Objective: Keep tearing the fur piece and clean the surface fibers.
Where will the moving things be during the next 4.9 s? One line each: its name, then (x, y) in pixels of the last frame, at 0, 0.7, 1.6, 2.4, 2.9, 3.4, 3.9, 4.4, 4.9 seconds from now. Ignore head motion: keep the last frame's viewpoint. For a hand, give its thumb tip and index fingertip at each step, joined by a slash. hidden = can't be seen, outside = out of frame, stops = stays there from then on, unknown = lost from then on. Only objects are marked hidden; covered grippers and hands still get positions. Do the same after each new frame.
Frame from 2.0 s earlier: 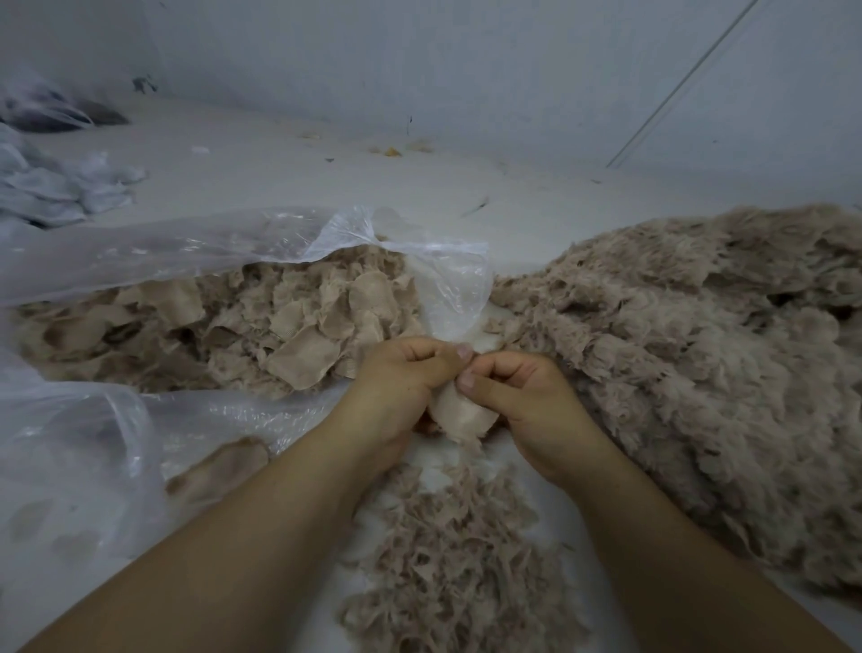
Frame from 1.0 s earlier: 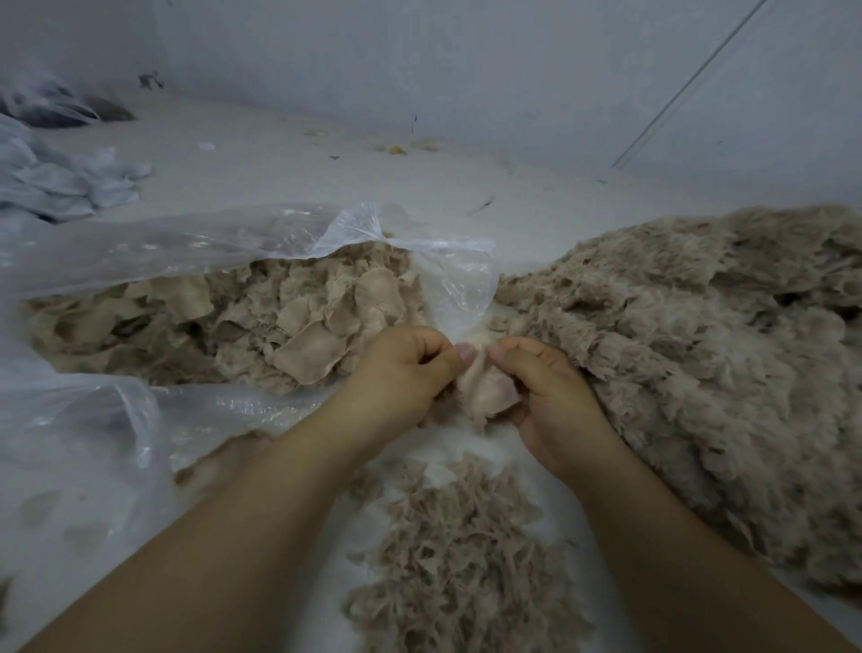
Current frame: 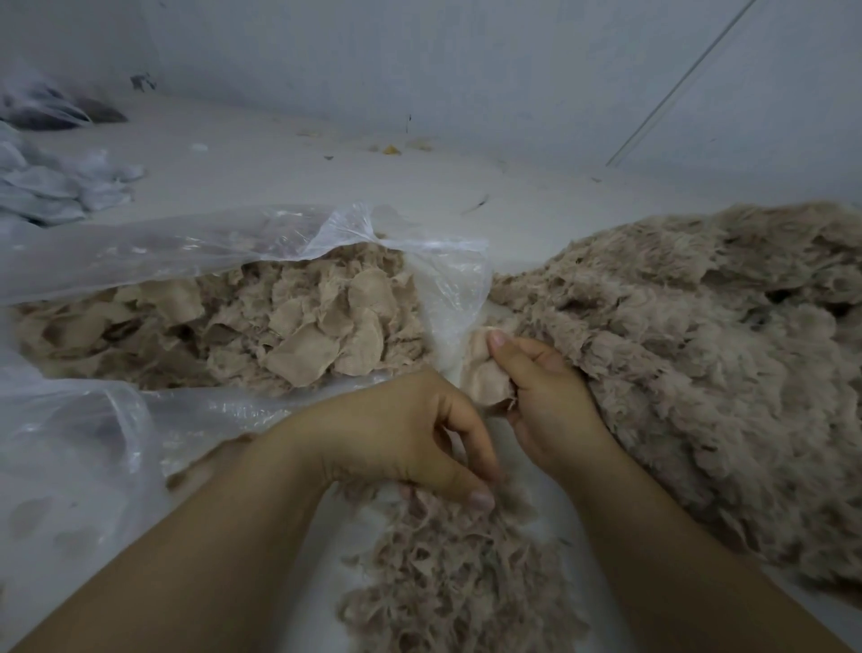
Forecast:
small beige fur piece: (486, 369) (465, 363) (324, 298) stops
small beige fur piece: hidden hidden (475, 373) (473, 332) (479, 350) (470, 360) (467, 393) (460, 405) (476, 375)
left hand: (493, 495)/(493, 474) (463, 362)/(452, 358) (454, 364)/(442, 351) (470, 348)/(479, 351) (458, 348)/(479, 339) (457, 343)/(446, 333) (457, 348)/(468, 353) (451, 336)/(446, 365) (448, 325)/(442, 360)
right hand: (491, 332)/(477, 351) (470, 339)/(460, 359) (525, 322)/(493, 349) (485, 320)/(472, 364) (488, 333)/(467, 350) (483, 335)/(459, 344) (464, 349)/(462, 385) (456, 362)/(455, 384) (479, 341)/(463, 366)

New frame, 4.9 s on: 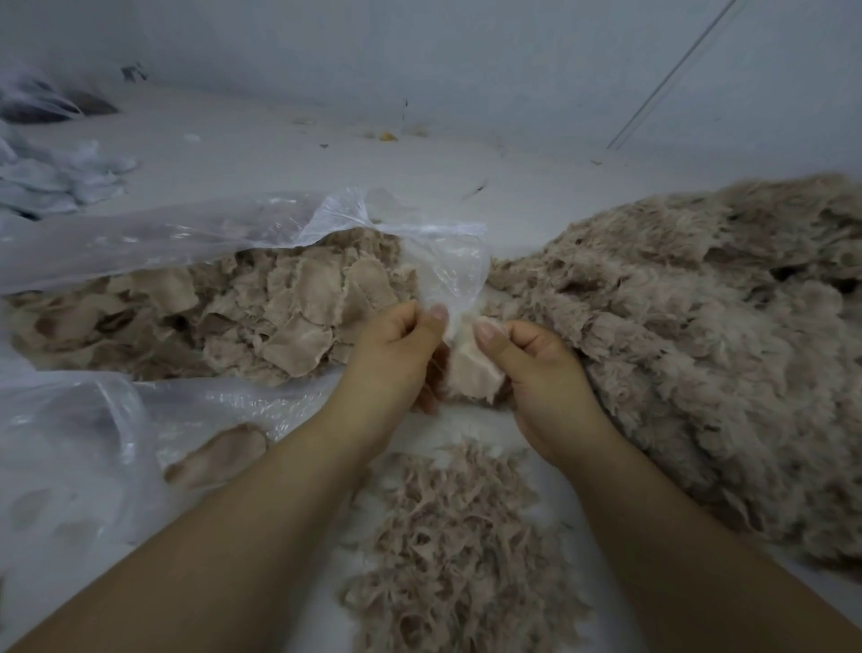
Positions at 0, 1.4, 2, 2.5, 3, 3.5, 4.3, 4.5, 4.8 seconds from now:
small beige fur piece: (475, 361) (368, 273) (366, 288) stops
left hand: (445, 310)/(440, 346) (352, 330)/(357, 323) (476, 370)/(497, 366) (478, 346)/(509, 338) (503, 309)/(517, 320) (436, 361)/(457, 363) (476, 351)/(475, 346) (468, 340)/(477, 331) (453, 335)/(465, 328)
right hand: (477, 326)/(462, 351) (533, 302)/(502, 330) (544, 300)/(512, 339) (549, 300)/(515, 335) (557, 295)/(526, 336) (548, 299)/(522, 287) (502, 317)/(479, 314) (484, 332)/(473, 327) (480, 330)/(478, 341)

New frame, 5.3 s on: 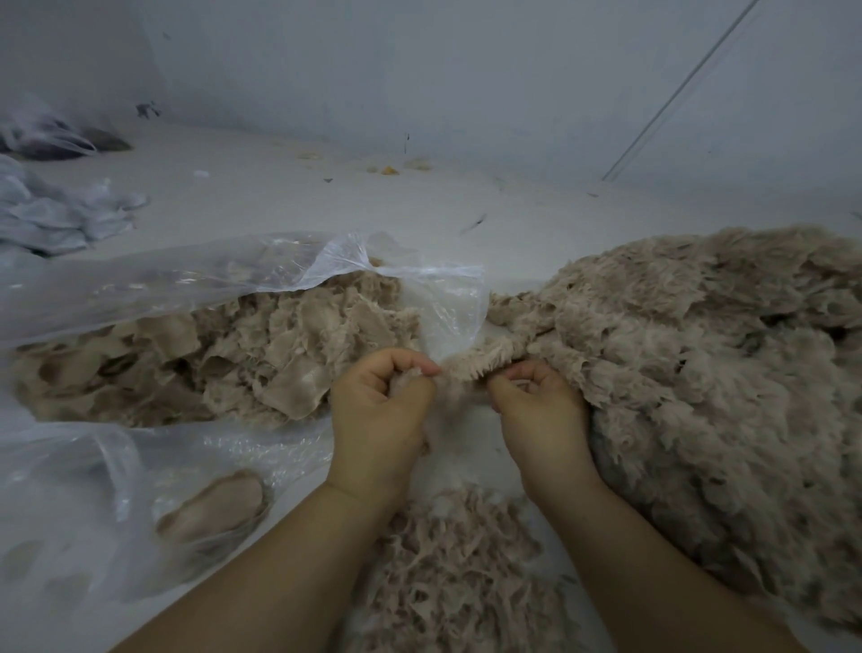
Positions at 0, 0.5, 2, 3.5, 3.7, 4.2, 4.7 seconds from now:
small beige fur piece: (480, 361) (481, 361) (468, 374) (465, 390) (469, 390) (461, 377) (457, 381)
left hand: (421, 375)/(436, 373) (422, 384)/(437, 382) (470, 380)/(478, 363) (446, 368)/(452, 369) (467, 375)/(454, 363) (422, 364)/(418, 342) (470, 374)/(443, 353)
right hand: (493, 380)/(499, 389) (495, 362)/(494, 379) (468, 373)/(466, 401) (464, 377)/(455, 407) (471, 366)/(449, 390) (471, 360)/(468, 397) (473, 366)/(469, 402)

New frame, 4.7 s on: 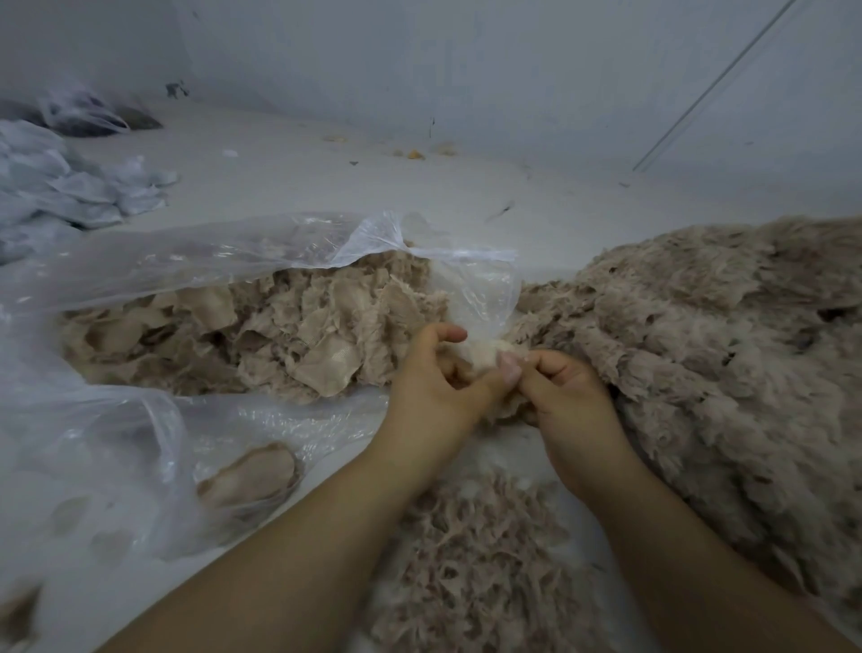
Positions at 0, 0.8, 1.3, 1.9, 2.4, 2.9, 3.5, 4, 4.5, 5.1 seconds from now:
small beige fur piece: (488, 366) (365, 319) hidden hidden hidden hidden hidden hidden hidden hidden
small beige fur piece: hidden hidden hidden (510, 359) (509, 377) (501, 369) (502, 404) (499, 394) (491, 384) (513, 350)
left hand: (501, 359)/(474, 337) (376, 346)/(372, 359) (501, 360)/(526, 351) (506, 373)/(528, 399) (479, 380)/(502, 391) (483, 365)/(504, 362) (504, 369)/(472, 404) (485, 374)/(468, 392) (476, 344)/(482, 385) (503, 338)/(494, 391)
right hand: (504, 351)/(498, 388) (521, 346)/(511, 331) (525, 347)/(509, 337) (528, 346)/(522, 318) (538, 345)/(522, 348) (513, 333)/(522, 382) (505, 363)/(497, 373) (496, 356)/(505, 394) (494, 354)/(493, 392) (505, 348)/(499, 382)

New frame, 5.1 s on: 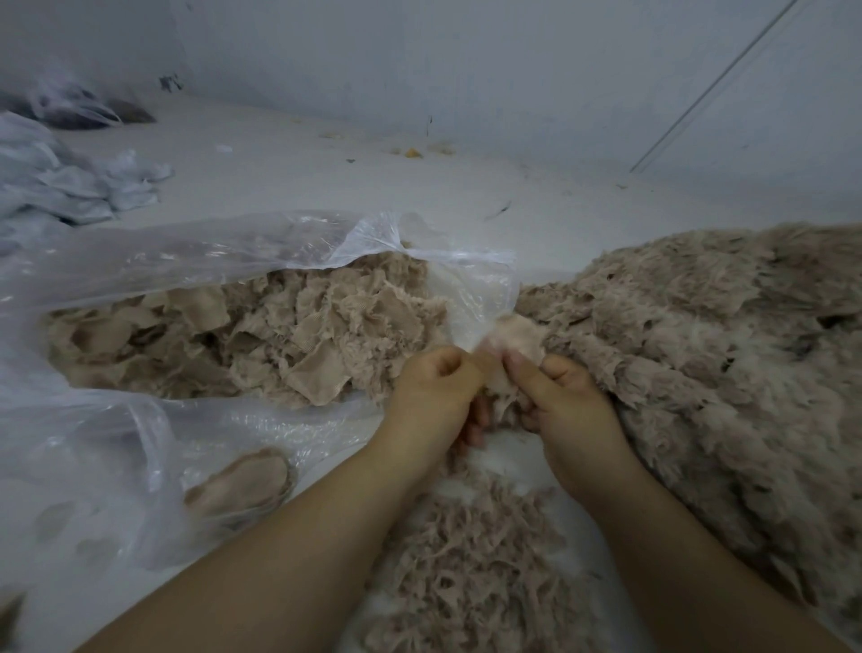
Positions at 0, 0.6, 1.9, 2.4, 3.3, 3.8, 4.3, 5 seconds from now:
small beige fur piece: (512, 353) (510, 351) (392, 315) hidden hidden hidden hidden hidden
small beige fur piece: hidden hidden (506, 385) (504, 381) (493, 359) (488, 371) (494, 371) (498, 384)
left hand: (502, 341)/(492, 394) (538, 440)/(498, 440) (421, 360)/(425, 343) (508, 384)/(510, 350) (448, 346)/(463, 357) (476, 361)/(477, 328) (486, 366)/(484, 330) (483, 361)/(490, 347)
right hand: (503, 351)/(497, 385) (503, 355)/(513, 386) (544, 338)/(511, 372) (549, 336)/(514, 367) (531, 346)/(523, 374) (498, 358)/(491, 378) (496, 356)/(503, 389) (497, 357)/(491, 381)

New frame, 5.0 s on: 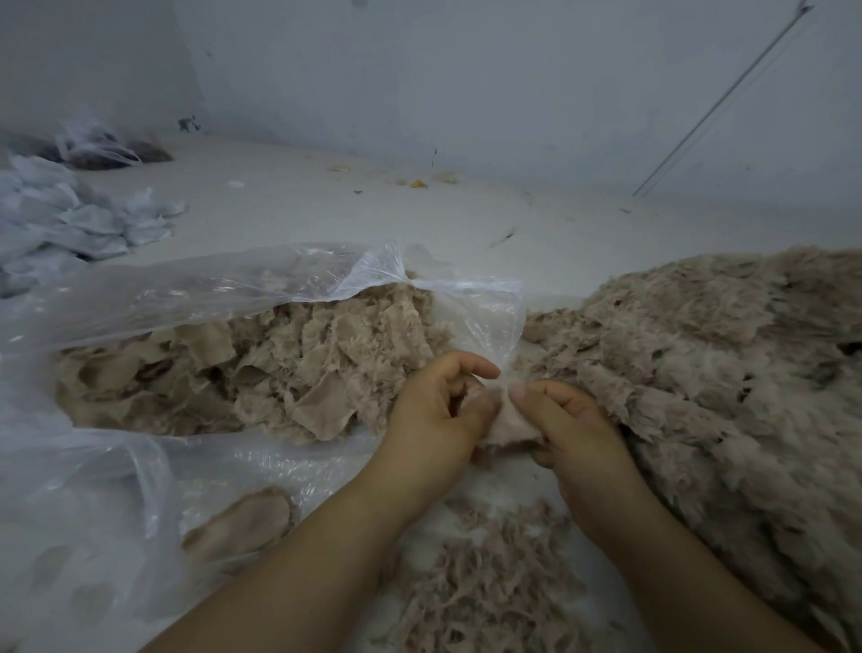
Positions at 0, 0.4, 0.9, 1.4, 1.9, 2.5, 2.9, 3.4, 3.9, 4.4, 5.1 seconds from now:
small beige fur piece: (506, 416) (510, 409) (507, 425) (507, 408) (415, 331) hidden hidden hidden hidden hidden hidden
small beige fur piece: hidden hidden hidden hidden hidden hidden hidden (508, 406) (491, 421) (493, 426) (505, 413)
left hand: (490, 392)/(498, 378) (514, 409)/(501, 402) (486, 383)/(495, 413) (487, 401)/(473, 388) (411, 379)/(417, 371) (504, 396)/(501, 413) (500, 470)/(489, 497) (486, 422)/(517, 406) (487, 401)/(483, 399) (471, 384)/(490, 415) (463, 390)/(455, 383)
right hand: (504, 388)/(500, 413) (518, 383)/(503, 405) (512, 385)/(490, 422) (530, 377)/(510, 390) (567, 363)/(531, 402) (575, 371)/(528, 386) (556, 374)/(528, 381) (512, 377)/(521, 427) (501, 412)/(508, 433) (502, 406)/(507, 432) (513, 389)/(506, 419)

